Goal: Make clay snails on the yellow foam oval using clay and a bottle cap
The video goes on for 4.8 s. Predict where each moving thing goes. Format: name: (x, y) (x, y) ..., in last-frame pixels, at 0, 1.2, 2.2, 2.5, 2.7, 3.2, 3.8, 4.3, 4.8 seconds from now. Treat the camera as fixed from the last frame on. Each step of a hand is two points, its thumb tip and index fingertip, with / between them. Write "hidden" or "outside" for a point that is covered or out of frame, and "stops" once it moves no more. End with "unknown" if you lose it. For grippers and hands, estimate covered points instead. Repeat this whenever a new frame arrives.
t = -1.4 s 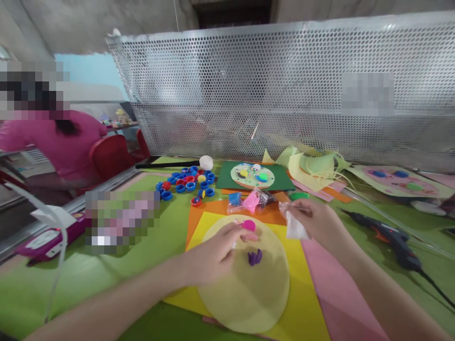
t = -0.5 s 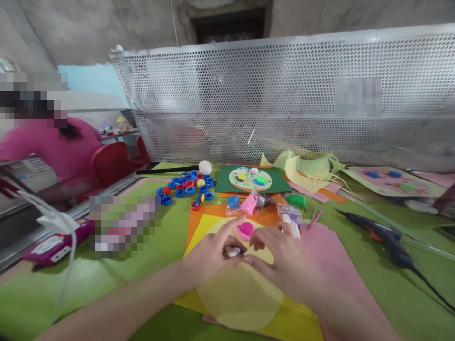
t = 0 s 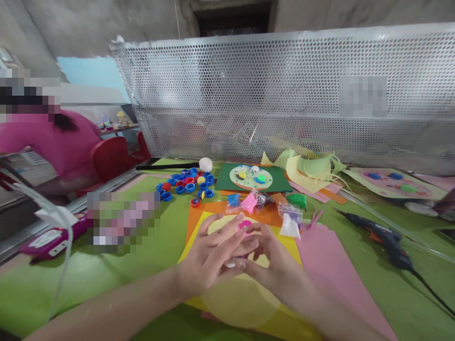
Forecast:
purple clay: hidden (248, 248) (248, 245) (248, 244) (250, 230) (256, 231) (245, 241) (253, 231) (253, 236)
left hand: (247, 267)/(247, 231) (253, 256)/(255, 252) (255, 262)/(257, 257) (251, 249)/(256, 259) (254, 253)/(259, 243) (254, 250)/(261, 249) (257, 261)/(260, 252) (256, 253)/(262, 247) (256, 251)/(259, 252)
right hand: (234, 261)/(240, 246) (250, 250)/(243, 233) (248, 251)/(236, 236) (261, 233)/(254, 230) (262, 228)/(260, 201) (267, 222)/(259, 212) (254, 241)/(248, 219) (262, 229)/(253, 217) (261, 228)/(251, 229)

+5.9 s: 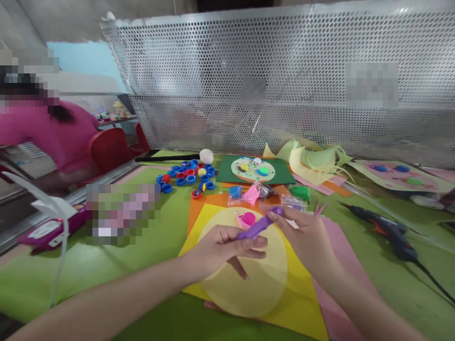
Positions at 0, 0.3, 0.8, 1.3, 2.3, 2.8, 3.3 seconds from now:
purple clay: (259, 225) (248, 243) (248, 245) (250, 232) (259, 226) stops
left hand: (260, 244)/(266, 244) (264, 264)/(264, 258) (264, 268)/(266, 253) (264, 263)/(266, 239) (263, 256)/(272, 241) (261, 257)/(272, 245) (262, 257)/(274, 248)
right hand: (270, 214)/(261, 213) (250, 245)/(238, 242) (248, 249)/(235, 231) (260, 232)/(250, 211) (267, 217)/(259, 202) (268, 219)/(259, 205) (268, 214)/(259, 202)

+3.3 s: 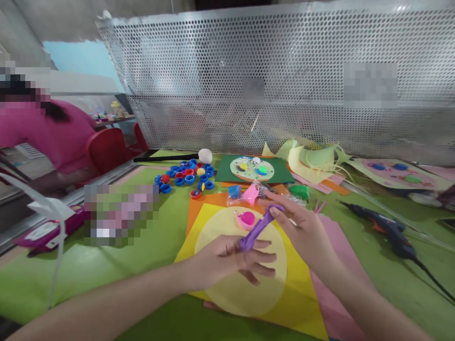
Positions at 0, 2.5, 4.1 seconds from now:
purple clay: (259, 227) (239, 226) hidden
left hand: (261, 256)/(274, 248) (237, 221)/(251, 221) (292, 248)/(299, 219)
right hand: (268, 214)/(258, 201) (300, 180)/(287, 173) (269, 203)/(246, 198)

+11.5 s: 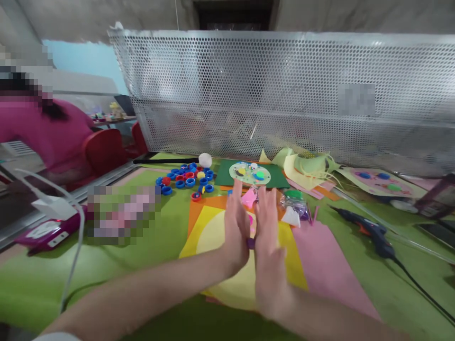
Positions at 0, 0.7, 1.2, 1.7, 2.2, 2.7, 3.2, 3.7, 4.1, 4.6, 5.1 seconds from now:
purple clay: (264, 239) (259, 222) (248, 221) (255, 237) (253, 240) (251, 236) (253, 247) (255, 256) (245, 261) (227, 243) (222, 241)

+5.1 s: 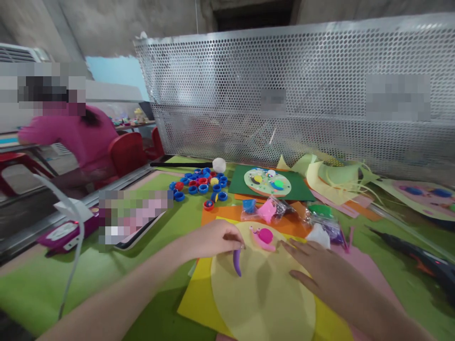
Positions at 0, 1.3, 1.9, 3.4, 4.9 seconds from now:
purple clay: (237, 261) (227, 257) (227, 257) (227, 257) hidden
red bottle cap: (203, 181) (203, 181) (203, 181) hidden (279, 267)
left hand: (242, 248)/(245, 252) (201, 193)/(200, 185) (200, 191)/(200, 178) unknown
right hand: (294, 269)/(280, 245) (295, 265)/(278, 246) (294, 265)/(278, 245) (289, 259)/(279, 237) (275, 278)/(268, 267)

